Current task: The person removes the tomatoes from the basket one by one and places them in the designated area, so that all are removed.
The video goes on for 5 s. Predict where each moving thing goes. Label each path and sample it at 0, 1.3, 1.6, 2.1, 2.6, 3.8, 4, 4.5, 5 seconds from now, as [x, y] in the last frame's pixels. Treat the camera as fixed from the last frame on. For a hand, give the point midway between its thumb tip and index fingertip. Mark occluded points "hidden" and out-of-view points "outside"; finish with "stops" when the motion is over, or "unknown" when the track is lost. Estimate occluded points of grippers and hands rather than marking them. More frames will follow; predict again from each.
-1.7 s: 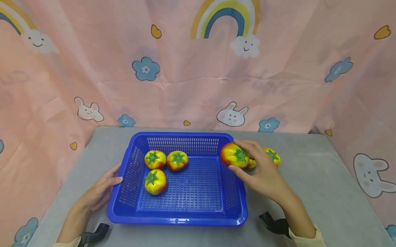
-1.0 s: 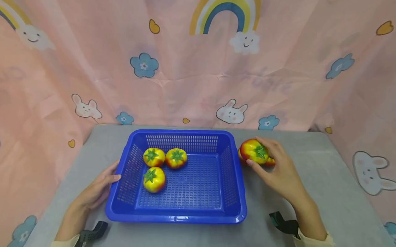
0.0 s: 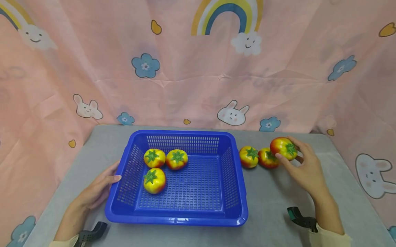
yellow and red tomato: [283, 149] [293, 157] [292, 158] [291, 159] stops
right hand: [286, 146] [296, 153] [294, 154] [293, 155] [295, 154] [276, 147] [266, 147] [244, 145] [220, 145]

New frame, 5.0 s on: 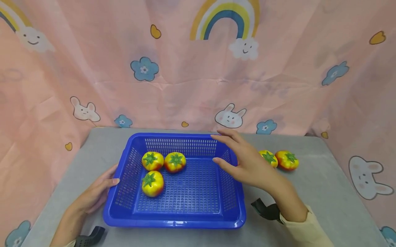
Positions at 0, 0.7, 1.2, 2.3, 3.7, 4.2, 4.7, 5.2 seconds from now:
right hand: [218, 148] [192, 152] [170, 165] [153, 179] [156, 188] [155, 188] [154, 184] [155, 181]

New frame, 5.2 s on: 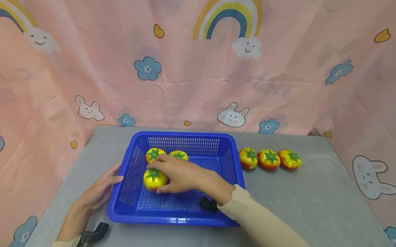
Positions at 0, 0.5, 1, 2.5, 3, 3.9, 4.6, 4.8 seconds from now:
yellow and red tomato: [155, 178] [161, 173] [180, 166] [248, 161] [256, 165] [255, 173] [256, 175] [255, 176]
right hand: [158, 179] [164, 175] [182, 169] [250, 162] [258, 165] [258, 173] stops

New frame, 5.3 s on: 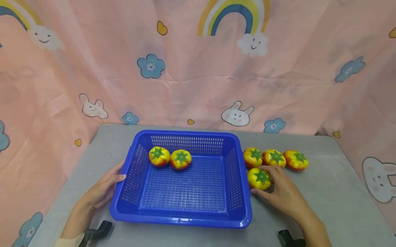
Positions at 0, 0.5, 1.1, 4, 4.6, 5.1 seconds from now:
right hand: [260, 178] [260, 177] [262, 171] [185, 153] [181, 156] [181, 160]

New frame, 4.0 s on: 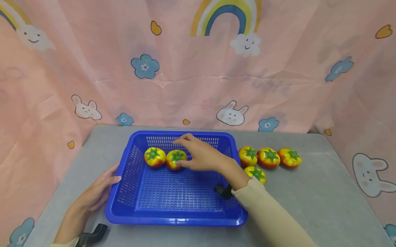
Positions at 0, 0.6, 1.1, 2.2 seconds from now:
right hand: [181, 153] [176, 156] [176, 160] [176, 161]

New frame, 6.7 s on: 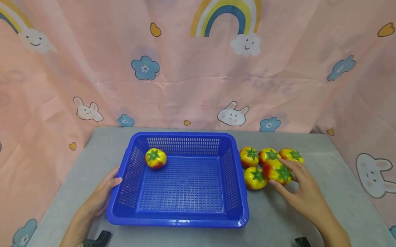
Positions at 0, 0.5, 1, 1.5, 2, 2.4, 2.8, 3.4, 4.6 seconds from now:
right hand: [278, 170] [281, 170] [282, 172] [280, 175] [279, 176] [281, 176] [285, 172] [271, 167] [233, 148]

